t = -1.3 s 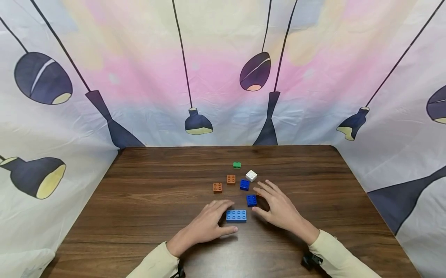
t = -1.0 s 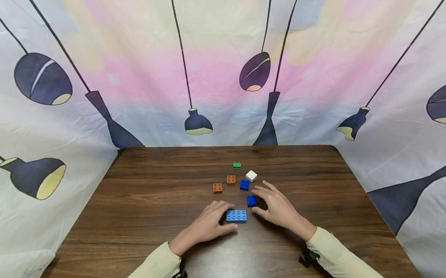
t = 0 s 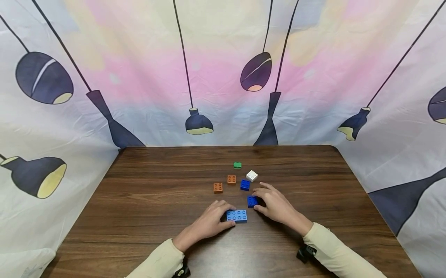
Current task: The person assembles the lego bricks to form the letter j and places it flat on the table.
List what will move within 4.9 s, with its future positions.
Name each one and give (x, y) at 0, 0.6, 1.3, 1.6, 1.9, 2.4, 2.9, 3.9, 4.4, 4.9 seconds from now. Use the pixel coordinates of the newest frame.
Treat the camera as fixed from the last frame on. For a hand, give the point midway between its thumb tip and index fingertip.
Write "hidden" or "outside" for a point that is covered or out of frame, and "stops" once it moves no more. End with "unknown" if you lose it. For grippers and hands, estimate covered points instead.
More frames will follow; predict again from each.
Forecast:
long light blue lego brick: (237, 216) (236, 216) (234, 209) stops
dark blue square lego brick: (252, 202) (252, 199) (251, 200) (249, 201) (246, 202) stops
left hand: (230, 217) (229, 216) (227, 210) stops
right hand: (248, 202) (247, 199) (246, 201) (244, 201) (241, 203) (239, 204) (238, 206) (237, 205) (236, 205) (232, 206)

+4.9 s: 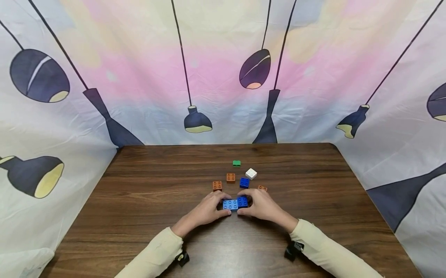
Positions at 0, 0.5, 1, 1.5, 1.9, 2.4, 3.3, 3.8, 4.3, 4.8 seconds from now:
orange square lego brick: (217, 185) (217, 185) (217, 185) (217, 185) (217, 185) (217, 190) (222, 200) stops
left hand: (226, 206) (215, 188) (214, 186) (213, 187) (213, 187) (214, 192) (219, 202) stops

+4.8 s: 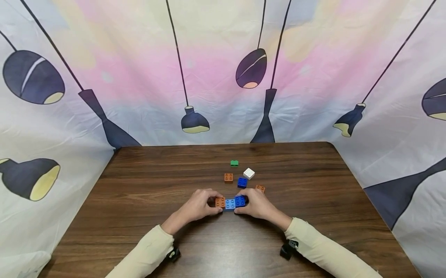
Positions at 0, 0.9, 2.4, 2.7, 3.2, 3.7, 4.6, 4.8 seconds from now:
orange square lego brick: (260, 188) (260, 188) (259, 189) (257, 189) (250, 189) (246, 192) (240, 198) (240, 198)
left hand: (217, 204) (231, 204) stops
right hand: (229, 206) (244, 193) (252, 192) (249, 191) (242, 190) (237, 193) (232, 199) (232, 199)

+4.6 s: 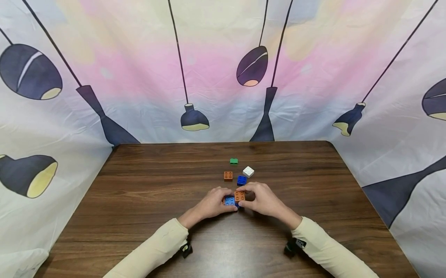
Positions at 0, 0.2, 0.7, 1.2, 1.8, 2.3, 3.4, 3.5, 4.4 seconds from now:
right hand: (232, 197) (232, 197) (231, 199) (232, 199) (234, 192) (240, 180) stops

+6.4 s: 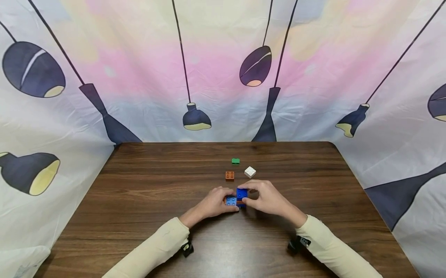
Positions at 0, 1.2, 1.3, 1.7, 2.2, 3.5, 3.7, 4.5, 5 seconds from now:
right hand: (234, 194) (234, 195) (234, 196) (234, 196) (234, 197) (244, 172) stops

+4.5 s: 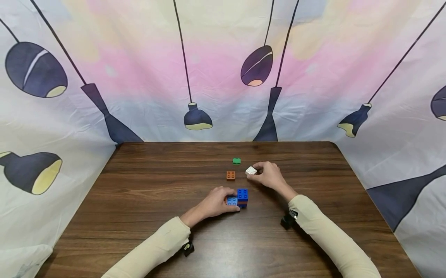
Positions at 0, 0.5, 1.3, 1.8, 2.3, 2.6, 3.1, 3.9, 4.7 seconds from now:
white square lego brick: (251, 171) (251, 172) (251, 170) (249, 170) (247, 173) (247, 175) (245, 183) (243, 191) (243, 191)
right hand: (245, 172) (244, 173) (244, 170) (242, 170) (240, 173) (240, 176) (238, 183) (236, 192) (235, 193)

